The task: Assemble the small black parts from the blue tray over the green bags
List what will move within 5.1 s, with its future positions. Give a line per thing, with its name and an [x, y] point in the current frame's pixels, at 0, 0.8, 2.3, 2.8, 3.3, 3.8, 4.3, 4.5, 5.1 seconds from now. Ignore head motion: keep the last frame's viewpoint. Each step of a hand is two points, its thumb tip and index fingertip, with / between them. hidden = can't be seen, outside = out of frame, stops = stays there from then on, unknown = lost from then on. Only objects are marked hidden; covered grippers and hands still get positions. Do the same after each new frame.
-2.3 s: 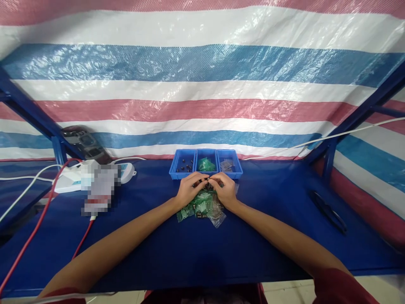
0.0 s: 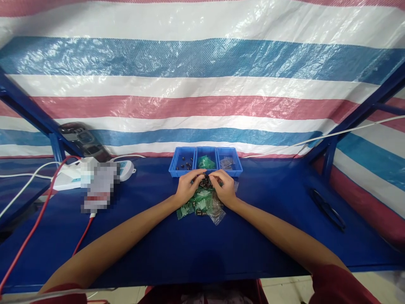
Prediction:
small black part: [205, 171] [205, 175] [207, 175] [204, 175] [194, 160] hidden hidden hidden hidden
left hand: [203, 177]/[207, 171] [201, 177]/[204, 173] [205, 179]/[206, 175] [203, 179]/[204, 176] [195, 162]/[194, 160] [185, 154]/[186, 155] [186, 157]/[187, 159] stops

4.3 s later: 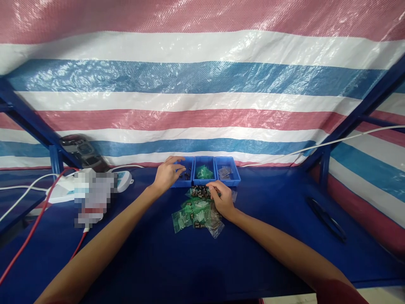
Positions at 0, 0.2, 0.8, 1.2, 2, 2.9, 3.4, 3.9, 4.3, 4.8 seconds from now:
small black part: hidden hidden hidden [186, 172] [197, 183] [205, 184] [208, 186] stops
left hand: [185, 167]/[186, 169] [185, 167]/[186, 168] [186, 169]/[187, 171] [185, 170]/[185, 172] [198, 184]/[193, 186] [204, 184]/[206, 186] [208, 185]/[205, 187] [207, 184]/[204, 189] [208, 184]/[208, 185] [206, 185]/[208, 183]

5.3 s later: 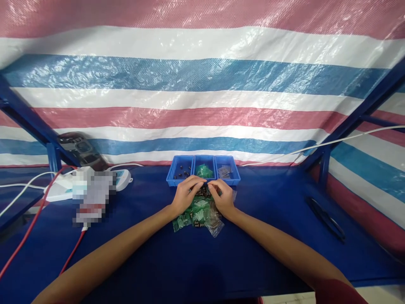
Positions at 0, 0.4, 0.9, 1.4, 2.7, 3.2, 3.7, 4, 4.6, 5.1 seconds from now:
small black part: [207, 182] [205, 185] [206, 185] [206, 185] [193, 169] hidden hidden hidden hidden hidden
left hand: [202, 184]/[206, 182] [203, 187]/[204, 183] [204, 189]/[207, 183] [203, 189]/[205, 183] [193, 171]/[193, 176] [199, 183]/[201, 174] [200, 238]/[206, 198] [200, 229]/[205, 194] [201, 219]/[205, 193] [204, 202]/[207, 192]
right hand: [212, 185]/[208, 186] [208, 189]/[206, 188] [211, 186]/[207, 187] [209, 187]/[207, 191] [211, 186]/[207, 187] [212, 181]/[208, 182] [216, 242]/[209, 199] unknown

